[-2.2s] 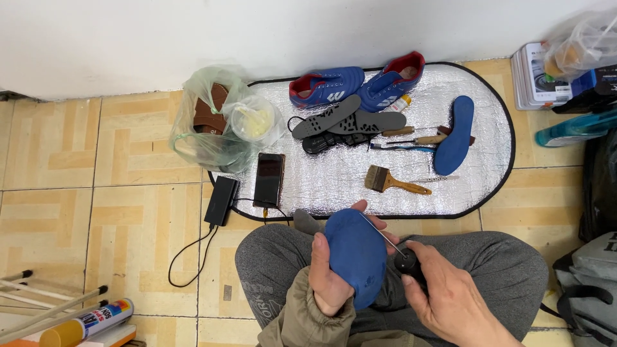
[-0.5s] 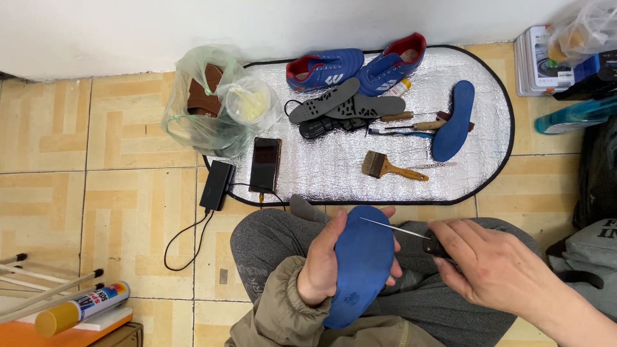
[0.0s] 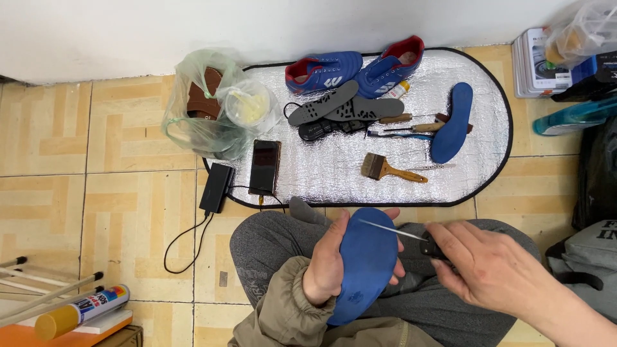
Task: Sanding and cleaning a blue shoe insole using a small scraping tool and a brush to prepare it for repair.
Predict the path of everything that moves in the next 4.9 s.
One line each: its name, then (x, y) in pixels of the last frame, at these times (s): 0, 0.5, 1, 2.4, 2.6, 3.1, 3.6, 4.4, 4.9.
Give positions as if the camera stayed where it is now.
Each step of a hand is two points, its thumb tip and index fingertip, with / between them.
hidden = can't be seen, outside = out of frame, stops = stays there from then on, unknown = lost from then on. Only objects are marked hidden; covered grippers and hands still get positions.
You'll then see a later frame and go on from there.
blue shoe insole: (366, 265) (371, 266) (372, 262) (376, 242) (376, 244) stops
black-handled tool with thin metal shaft: (433, 246) (431, 251) (431, 247) (423, 248) (418, 251) (417, 251) (415, 252) (413, 251) (421, 247)
left hand: (344, 210)/(394, 210) (353, 213)/(403, 213) (352, 216)/(400, 209) (376, 237)/(390, 196) (376, 239)/(390, 197) stops
right hand: (440, 263)/(430, 223) (437, 268)/(427, 229) (437, 266)/(430, 224) (427, 264)/(425, 227) (423, 266)/(422, 230) (422, 265)/(421, 229) (418, 266)/(415, 230) (417, 265)/(414, 231) (423, 261)/(425, 226)

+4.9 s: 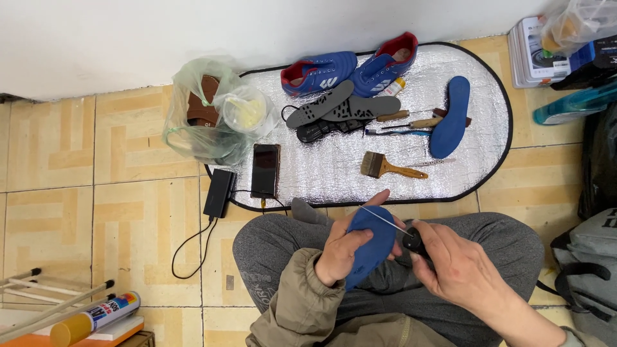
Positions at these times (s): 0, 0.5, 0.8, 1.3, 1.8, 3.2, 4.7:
blue shoe insole: (371, 244) (367, 251) (368, 254) (367, 256) (367, 253) (367, 253) (368, 236)
black-handled tool with thin metal shaft: (415, 240) (419, 243) (415, 249) (422, 246) (425, 240) (413, 250) (404, 247)
left hand: (369, 238)/(386, 193) (360, 235)/(391, 194) (343, 201)/(395, 195) (354, 208)/(395, 196) (357, 209)/(394, 192) (351, 204)/(393, 192) (337, 211)/(371, 180)
right hand: (418, 254)/(418, 219) (423, 257)/(422, 222) (423, 265)/(415, 228) (430, 261)/(421, 224) (432, 253)/(426, 219) (423, 264)/(414, 230) (406, 260)/(411, 226)

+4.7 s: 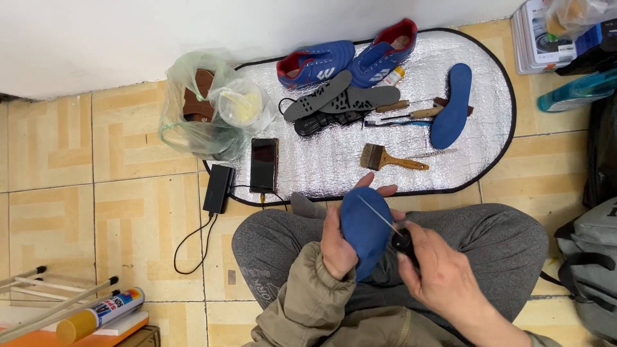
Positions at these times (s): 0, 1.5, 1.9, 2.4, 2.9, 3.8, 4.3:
blue shoe insole: (366, 231) (364, 228) (364, 228) (363, 226) (319, 200) (423, 222) (371, 219)
black-handled tool with thin metal shaft: (403, 242) (385, 249) (379, 252) (374, 255) (416, 244) (466, 175) (465, 207)
left hand: (333, 206)/(369, 174) (329, 213)/(356, 176) (328, 214)/(361, 179) (329, 210)/(365, 179) (243, 197)/(269, 144) (391, 251)/(396, 179) (350, 240)/(388, 198)
right hand: (405, 255)/(410, 220) (386, 261)/(394, 230) (379, 265)/(389, 234) (374, 269)/(381, 237) (399, 241)/(404, 212) (442, 199)/(440, 161) (461, 223)/(447, 191)

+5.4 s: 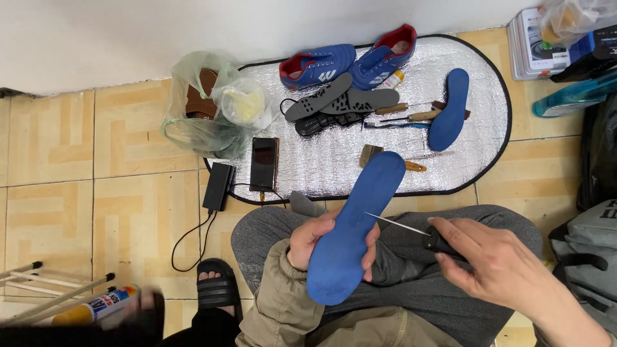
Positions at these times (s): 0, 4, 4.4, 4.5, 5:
blue shoe insole: (355, 229) hidden (368, 268) (363, 269) (371, 275)
black-handled tool with thin metal shaft: (437, 240) hidden (444, 243) (450, 250) (450, 272)

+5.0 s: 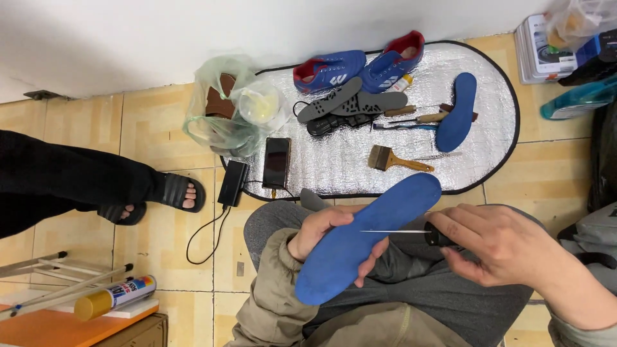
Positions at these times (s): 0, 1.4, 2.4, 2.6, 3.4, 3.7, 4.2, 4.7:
blue shoe insole: (366, 236) (364, 223) (363, 222) (363, 220) (360, 219) (361, 218) (361, 216) (359, 192)
black-handled tool with thin metal shaft: (439, 234) (443, 230) (443, 228) (442, 229) (442, 227) (439, 228) (440, 226) (409, 241)
left hand: (347, 218)/(388, 223) (343, 217)/(384, 205) (344, 218)/(377, 196) (344, 217)/(378, 193) (342, 217)/(375, 192) (342, 218)/(376, 192) (344, 218)/(376, 188) (346, 212)/(369, 177)
right hand: (450, 247)/(430, 212) (453, 243)/(440, 209) (452, 246)/(441, 208) (452, 247)/(439, 208) (450, 243)/(439, 205) (451, 243)/(438, 206) (449, 241)/(438, 205) (408, 255)/(411, 222)

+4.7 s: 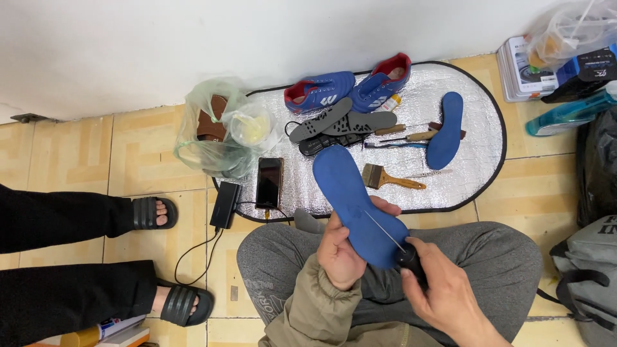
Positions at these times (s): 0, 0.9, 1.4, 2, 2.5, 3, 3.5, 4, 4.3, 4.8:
black-handled tool with thin metal shaft: (408, 257) (394, 254) (396, 250) (389, 253) (390, 251) (391, 247) (388, 248) (382, 251) stops
right hand: (408, 272)/(409, 238) (395, 266)/(401, 236) (393, 265)/(400, 234) (390, 266)/(397, 236) (390, 265)/(397, 234) (387, 263)/(395, 233) (385, 263)/(392, 233) (381, 265)/(389, 236) stops

